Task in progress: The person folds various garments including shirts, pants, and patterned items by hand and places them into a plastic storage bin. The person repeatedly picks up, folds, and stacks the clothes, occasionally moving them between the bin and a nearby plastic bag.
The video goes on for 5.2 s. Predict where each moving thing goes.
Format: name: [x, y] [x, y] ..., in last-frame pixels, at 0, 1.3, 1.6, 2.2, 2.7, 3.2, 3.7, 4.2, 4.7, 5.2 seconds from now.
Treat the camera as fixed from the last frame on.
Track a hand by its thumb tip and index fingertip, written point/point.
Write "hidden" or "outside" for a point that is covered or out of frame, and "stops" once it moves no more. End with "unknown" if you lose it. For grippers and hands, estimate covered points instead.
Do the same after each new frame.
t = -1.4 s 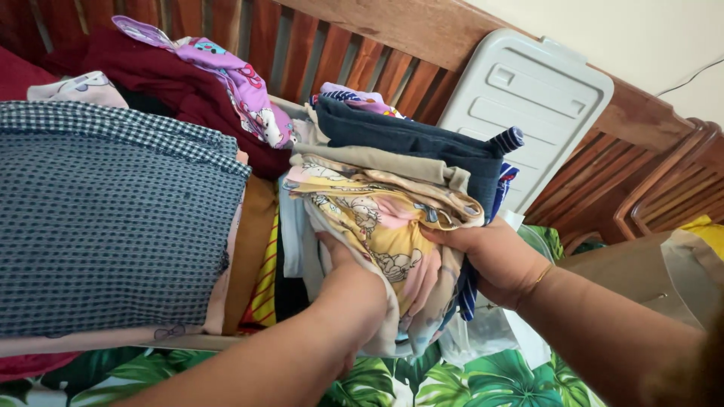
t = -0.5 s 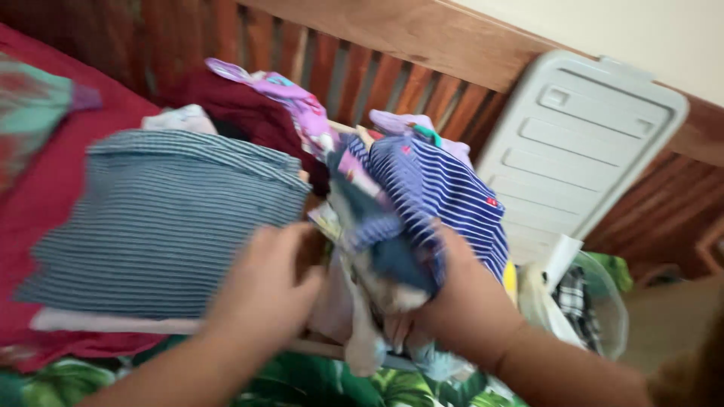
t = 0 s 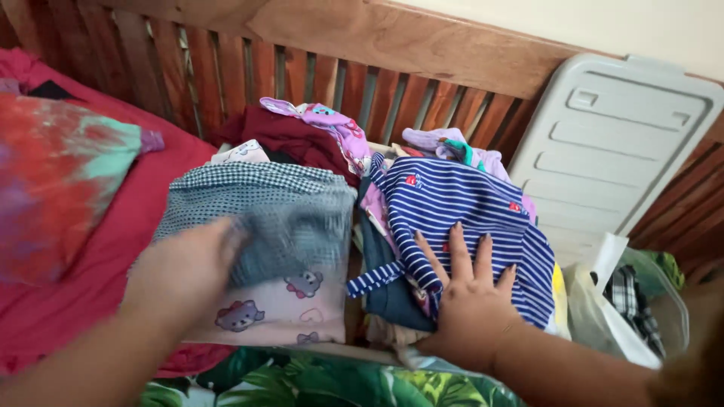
blue checkered garment: [260, 220] [177, 124] [176, 122] [220, 183] [68, 128] [144, 129] [194, 140] [160, 117] [153, 122] [154, 126]
pale pink bear-print garment: [277, 311] [197, 195] [197, 189] [276, 221] [119, 173] [181, 167] [234, 165] [190, 131] [183, 132] [183, 137]
mustard garment: [378, 256] [378, 256] [272, 262] [257, 265] [235, 200] [250, 218] [281, 148] [265, 131] stops
black garment: hidden hidden hidden [278, 296] [278, 296] [260, 303] [233, 226] [249, 192] [244, 189] [240, 193]
pale blue floral garment: hidden hidden hidden hidden hidden hidden [274, 273] [274, 273] [269, 265] [258, 244]
left hand: [241, 236]/[236, 241] [172, 192]/[171, 205] [155, 184]/[177, 201] [252, 258]/[217, 194] [155, 157]/[157, 154] [185, 196]/[170, 169] [230, 200]/[179, 150] [211, 167]/[174, 132] [205, 168]/[177, 138] [212, 173]/[173, 143]
right hand: [405, 351]/[417, 232] [324, 271]/[311, 268] [310, 275]/[315, 276] [298, 177]/[286, 179] [306, 286]/[294, 295] [293, 234]/[297, 238] [300, 192]/[269, 197] [318, 289]/[316, 301] [303, 278]/[314, 289] [298, 208]/[301, 219]

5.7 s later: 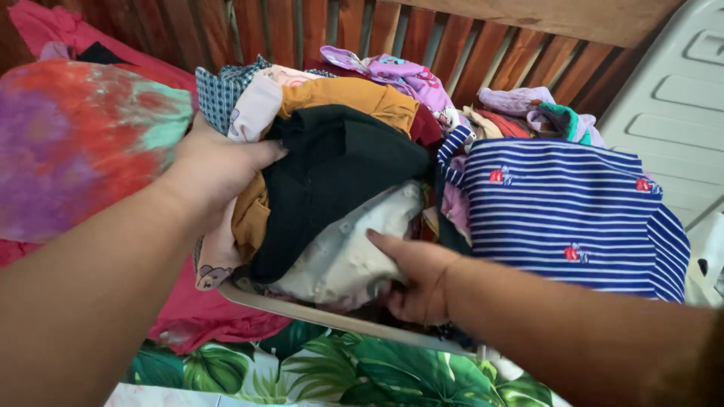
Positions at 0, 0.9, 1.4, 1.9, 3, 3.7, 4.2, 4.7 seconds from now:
blue checkered garment: [223, 94] [219, 90] [317, 230] [339, 241] [339, 241] [339, 240] [344, 238] [348, 228]
clothes stack with navy striped top: [571, 226] [571, 226] [571, 226] [571, 226] [571, 226] [550, 260] [546, 265] [553, 253]
pale pink bear-print garment: [255, 110] [252, 104] [335, 317] stops
black garment: [328, 175] [314, 162] hidden hidden hidden hidden hidden hidden
pale blue floral garment: [351, 249] [331, 213] hidden hidden hidden hidden hidden hidden
pink and grey cartoon garment: [356, 269] [348, 235] hidden hidden hidden hidden hidden hidden
left hand: [290, 149]/[241, 115] [284, 149]/[235, 110] [371, 370]/[412, 288] [419, 323]/[411, 219] [351, 334]/[386, 224] [290, 312]/[317, 207] [288, 302]/[321, 205] [275, 302]/[326, 197]
right hand: [365, 229]/[378, 257] [362, 157]/[356, 186] [513, 182]/[517, 154] [580, 363]/[568, 194] [592, 328]/[674, 251] [538, 311]/[609, 260] [533, 319]/[600, 260] [533, 335]/[602, 194]

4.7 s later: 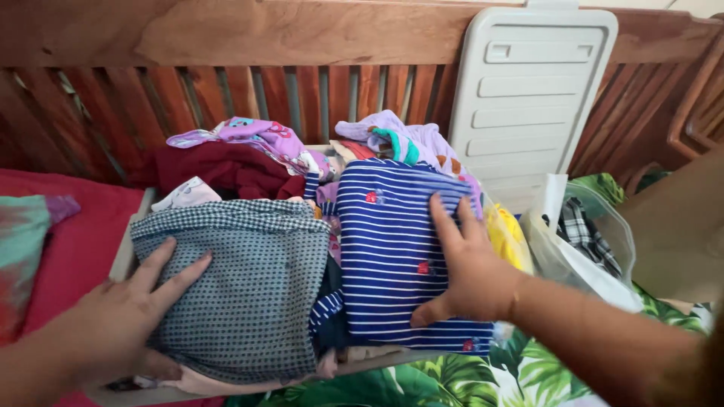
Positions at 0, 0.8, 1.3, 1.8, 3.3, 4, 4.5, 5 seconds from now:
lavender garment with teal trim: [402, 141] [402, 141] [402, 141] [398, 128] [375, 140] [378, 159] [365, 174] [373, 171]
left hand: [177, 383]/[208, 258] [205, 391]/[207, 263] [399, 302]/[387, 196] [417, 293]/[394, 202] [365, 147]/[352, 140] [393, 151]/[366, 154] [385, 181]/[349, 164] [389, 176]/[354, 163]
right hand: [414, 331]/[437, 193] [393, 346]/[426, 211] [457, 217]/[457, 192] [394, 166]/[377, 133] [412, 139]/[410, 140] [397, 151]/[389, 155] [378, 187]/[377, 166] [389, 176]/[385, 158]

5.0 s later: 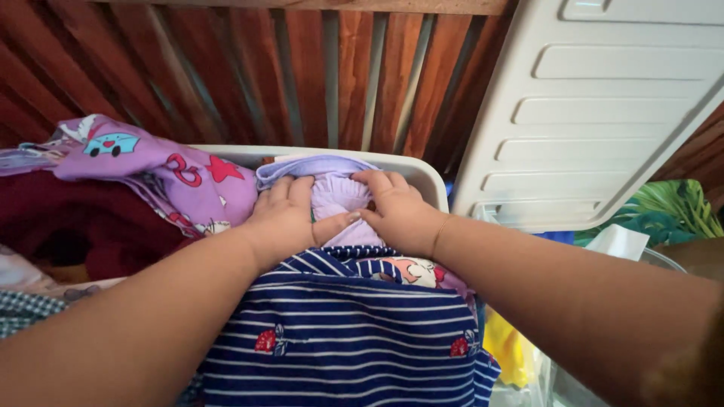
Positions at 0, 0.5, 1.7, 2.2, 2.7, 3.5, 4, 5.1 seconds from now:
lavender garment with teal trim: [334, 198] [332, 193] [349, 192] [286, 190] stops
maroon garment: [79, 226] [79, 226] [79, 226] [79, 226] [31, 202] [126, 107] [81, 130] [22, 166]
purple cartoon-print garment: [147, 167] [147, 167] [147, 167] [147, 167] [55, 141] [271, 192] [249, 197] [114, 74]
left hand: [350, 217]/[308, 181] [350, 218]/[306, 166] [316, 252]/[325, 167] [74, 221]/[58, 170] [51, 394]/outside [40, 228]/outside [67, 280]/[44, 218] [67, 272]/[53, 249]
right hand: [355, 210]/[356, 178] [367, 210]/[358, 178] [386, 265]/[401, 239] [336, 166]/[362, 178] [67, 180]/[52, 155] [156, 94]/[173, 90] [108, 134]/[136, 99] [110, 166]/[121, 134]

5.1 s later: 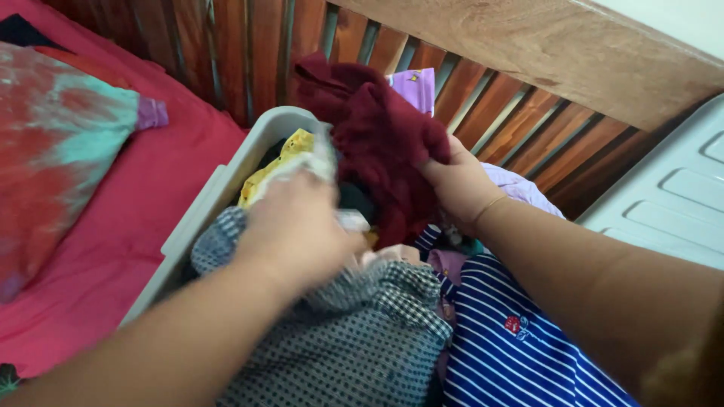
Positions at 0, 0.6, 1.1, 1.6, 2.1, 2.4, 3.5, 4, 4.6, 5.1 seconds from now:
blue checkered garment: [334, 339] [334, 339] [334, 339] [334, 339] [334, 339] [334, 339] [310, 342] outside outside hidden
lavender garment with teal trim: [520, 190] [520, 190] [520, 190] [520, 190] [506, 202] [496, 208] [496, 202] [501, 224] stops
maroon garment: [379, 141] [364, 201] [364, 192] [349, 196] [324, 169] stops
purple cartoon-print garment: [413, 90] [362, 149] [363, 162] [362, 167] [407, 188] stops
left hand: [359, 226]/[322, 201] [391, 148]/[382, 85] [369, 222]/[327, 151] [350, 206]/[326, 151] [429, 236]/[405, 165] [410, 247]/[382, 177] [302, 346]/[207, 267] outside unknown
right hand: [396, 156]/[401, 134] [358, 179]/[349, 157] [390, 244]/[382, 154] [380, 239]/[392, 161] [473, 220]/[476, 199] [457, 228]/[466, 205] [530, 231]/[532, 227] outside outside unknown

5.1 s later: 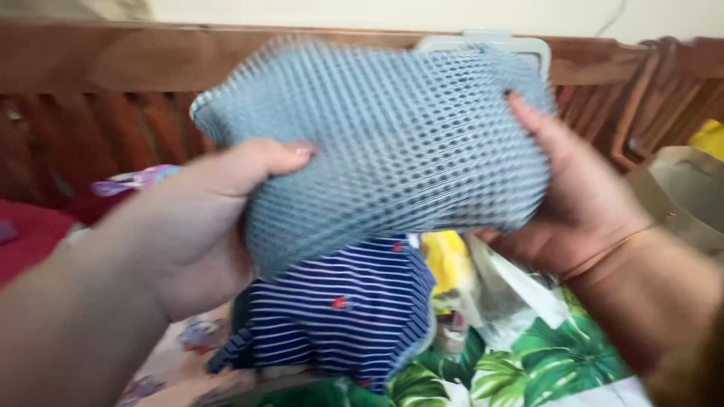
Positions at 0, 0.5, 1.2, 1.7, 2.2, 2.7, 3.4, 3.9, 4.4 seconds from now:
blue checkered garment: [379, 153] [459, 236] [537, 223] [477, 281] [446, 292] [454, 295] [454, 293] [444, 282] [442, 319]
clear plastic bag with white strip: [509, 294] [519, 275] [530, 254] [539, 283] [525, 269] [519, 273] [511, 272] [519, 248] [540, 251]
left hand: [305, 162]/[339, 159] [539, 159]/[555, 178] [531, 263]/[506, 253] [526, 280]/[498, 240] [506, 287]/[486, 257] [493, 265]/[474, 226] [479, 236]/[469, 256] [497, 202]/[488, 214] [522, 219]/[514, 234]
right hand: [504, 102]/[457, 117] [596, 184]/[550, 197] [610, 182]/[587, 188] [544, 240]/[539, 245] [519, 272]/[528, 260] [524, 243]/[527, 247] [539, 245]/[537, 232] [539, 244]/[524, 221] [509, 272]/[510, 263]

